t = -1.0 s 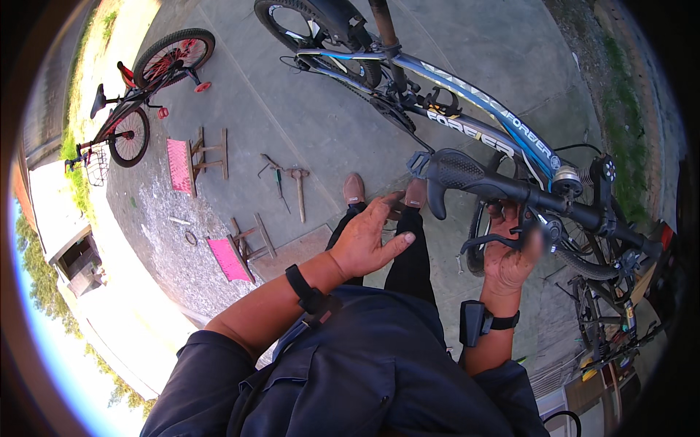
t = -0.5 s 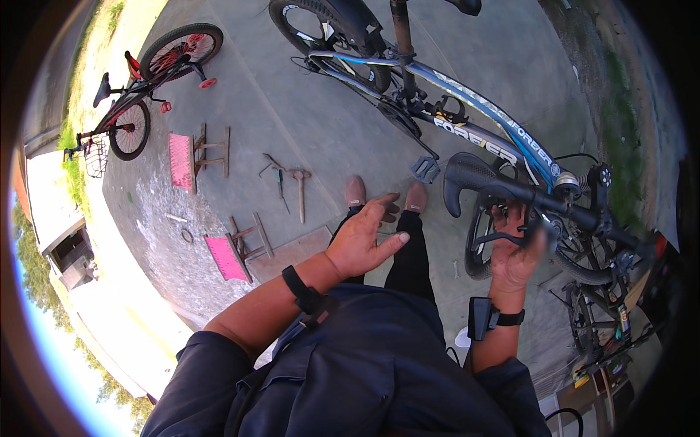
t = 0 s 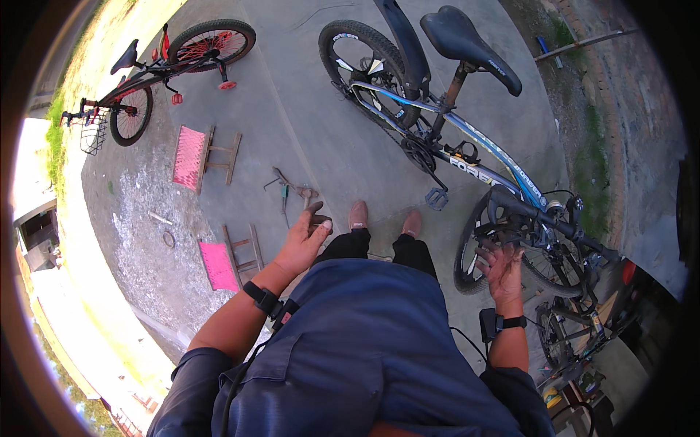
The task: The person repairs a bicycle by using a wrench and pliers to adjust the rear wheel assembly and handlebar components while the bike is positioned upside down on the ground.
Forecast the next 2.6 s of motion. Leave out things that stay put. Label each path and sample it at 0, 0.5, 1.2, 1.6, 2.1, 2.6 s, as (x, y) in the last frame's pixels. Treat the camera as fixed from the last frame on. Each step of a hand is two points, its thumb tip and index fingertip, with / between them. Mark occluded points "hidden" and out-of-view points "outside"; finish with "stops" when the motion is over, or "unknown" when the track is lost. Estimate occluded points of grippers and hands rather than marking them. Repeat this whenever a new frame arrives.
small metal wrench: hidden (427, 172) (381, 36) (362, 14) outside outside
left hand: (329, 224)/(320, 205) (246, 164)/(247, 152) (180, 52)/(184, 55) outside outside outside
right hand: (522, 249)/(498, 234) (430, 169)/(419, 176) (376, 33)/(377, 44) (361, 7)/(363, 19) outside outside

